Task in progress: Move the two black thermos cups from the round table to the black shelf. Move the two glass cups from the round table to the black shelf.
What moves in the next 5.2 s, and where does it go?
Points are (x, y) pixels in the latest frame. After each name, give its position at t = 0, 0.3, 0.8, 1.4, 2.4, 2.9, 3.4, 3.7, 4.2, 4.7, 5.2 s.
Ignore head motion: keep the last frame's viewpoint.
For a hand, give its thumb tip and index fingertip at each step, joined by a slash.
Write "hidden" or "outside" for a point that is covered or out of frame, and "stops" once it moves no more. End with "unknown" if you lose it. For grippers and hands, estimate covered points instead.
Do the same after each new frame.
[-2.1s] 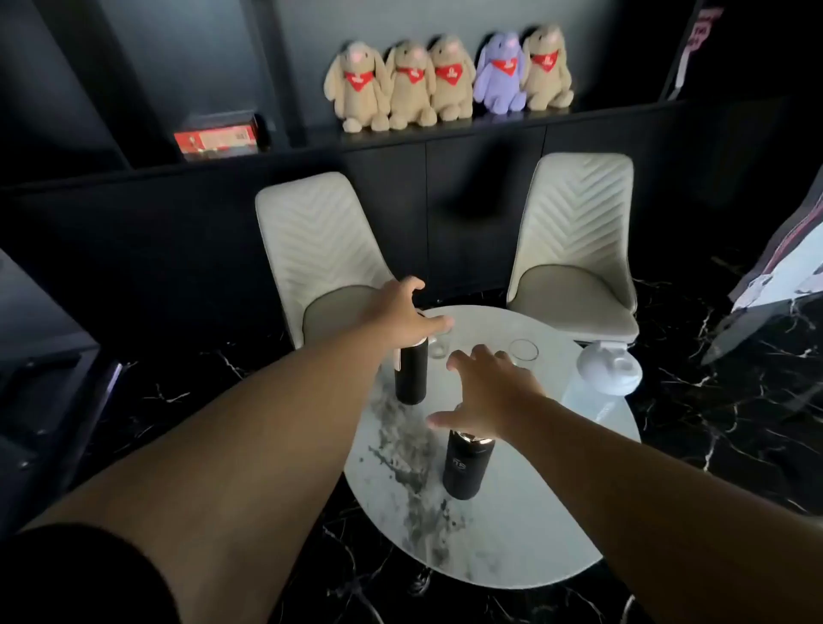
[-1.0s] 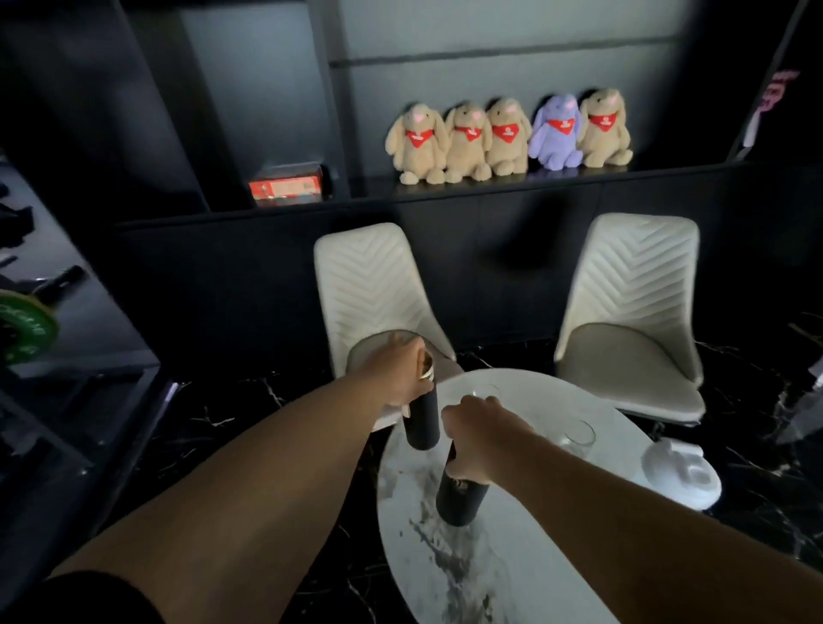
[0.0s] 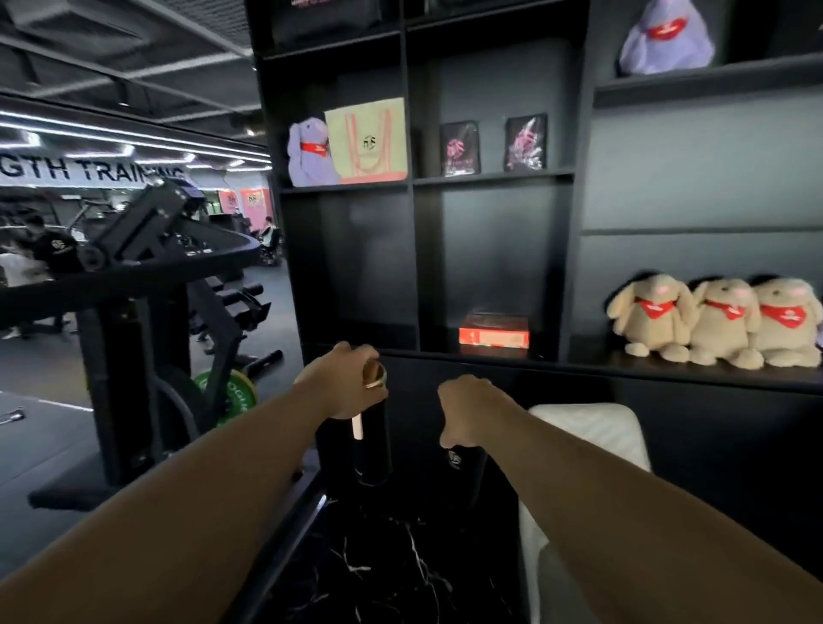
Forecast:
black thermos with strap: (370, 431) (337, 375) (349, 321) (350, 297) (358, 304) stops
black thermos with logo: (463, 464) (405, 382) (389, 324) (380, 308) (385, 316) stops
left hand: (385, 389)/(373, 356) (353, 347)/(344, 321) (354, 305)/(344, 292) (358, 288)/(354, 281) (366, 299)/(364, 292) (367, 282)/(363, 274) (360, 262)/(354, 266) (396, 261)/(388, 269) (564, 316)/(559, 329) outside outside
right hand: (447, 437)/(448, 413) (400, 370)/(402, 353) (384, 316)/(383, 303) (377, 303)/(380, 294) (379, 306)/(387, 296) (374, 290)/(385, 281) (396, 275)/(405, 277) (437, 289)/(449, 296) (625, 402)/(643, 427) outside outside

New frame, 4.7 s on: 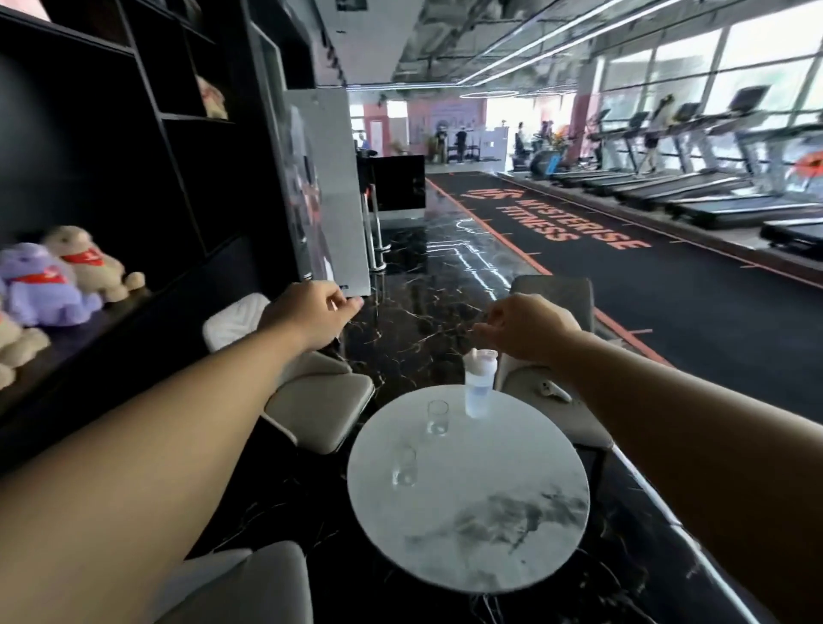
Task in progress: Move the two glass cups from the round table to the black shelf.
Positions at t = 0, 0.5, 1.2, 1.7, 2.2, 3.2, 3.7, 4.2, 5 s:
clear glass cup: (405, 466) (405, 466) (405, 466) (402, 467) (286, 453) hidden hidden hidden hidden
clear glass cup: (437, 418) (437, 418) (437, 418) (435, 419) (356, 393) hidden hidden hidden hidden
left hand: (364, 299)/(343, 320) (408, 323)/(393, 336) (434, 443)/(391, 428) (412, 467)/(391, 460) (299, 442)/(264, 444) unknown
right hand: (472, 326)/(489, 331) (472, 327)/(486, 331) (434, 408)/(431, 385) (434, 425)/(427, 405) (349, 404)/(344, 387) unknown

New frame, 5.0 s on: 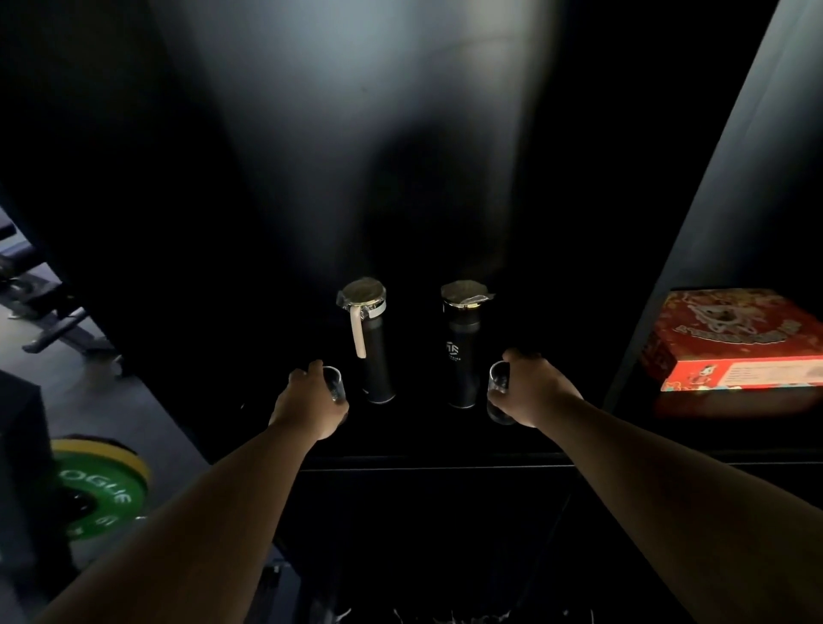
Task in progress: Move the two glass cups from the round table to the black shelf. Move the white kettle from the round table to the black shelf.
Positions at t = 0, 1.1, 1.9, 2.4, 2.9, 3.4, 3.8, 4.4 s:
left hand: (343, 399)/(316, 361) (676, 157)/(533, 149) unknown
right hand: (488, 393)/(504, 361) outside unknown

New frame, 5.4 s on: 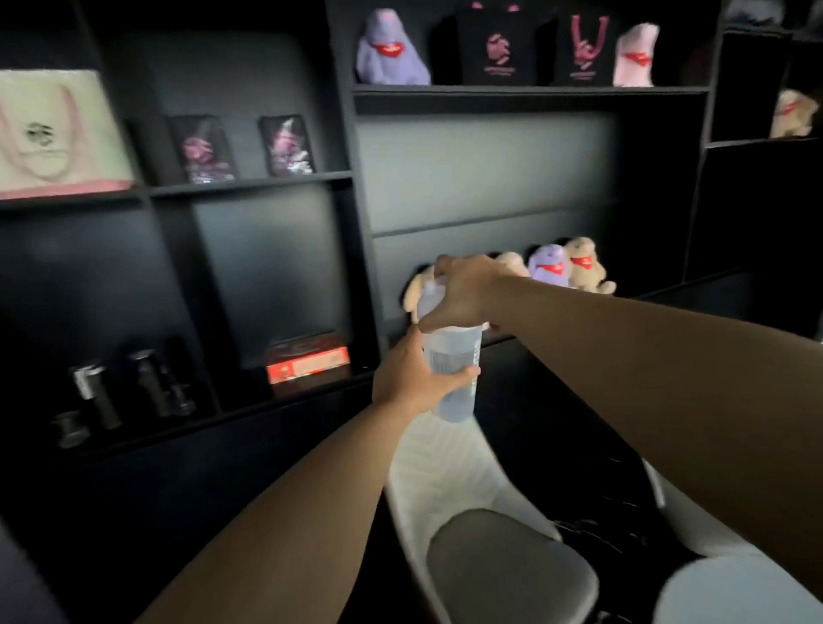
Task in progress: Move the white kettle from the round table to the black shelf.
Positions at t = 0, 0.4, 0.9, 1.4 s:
white translucent shaker bottle (kettle): (451, 352) (225, 353) (123, 379) (123, 386)
left hand: (483, 369)/(445, 334) (244, 364)/(224, 331) (140, 380)/(116, 369) (138, 385)/(119, 380)
right hand: (415, 326)/(436, 288) (175, 333)/(206, 305) (82, 363)/(100, 340) (95, 376)/(105, 354)

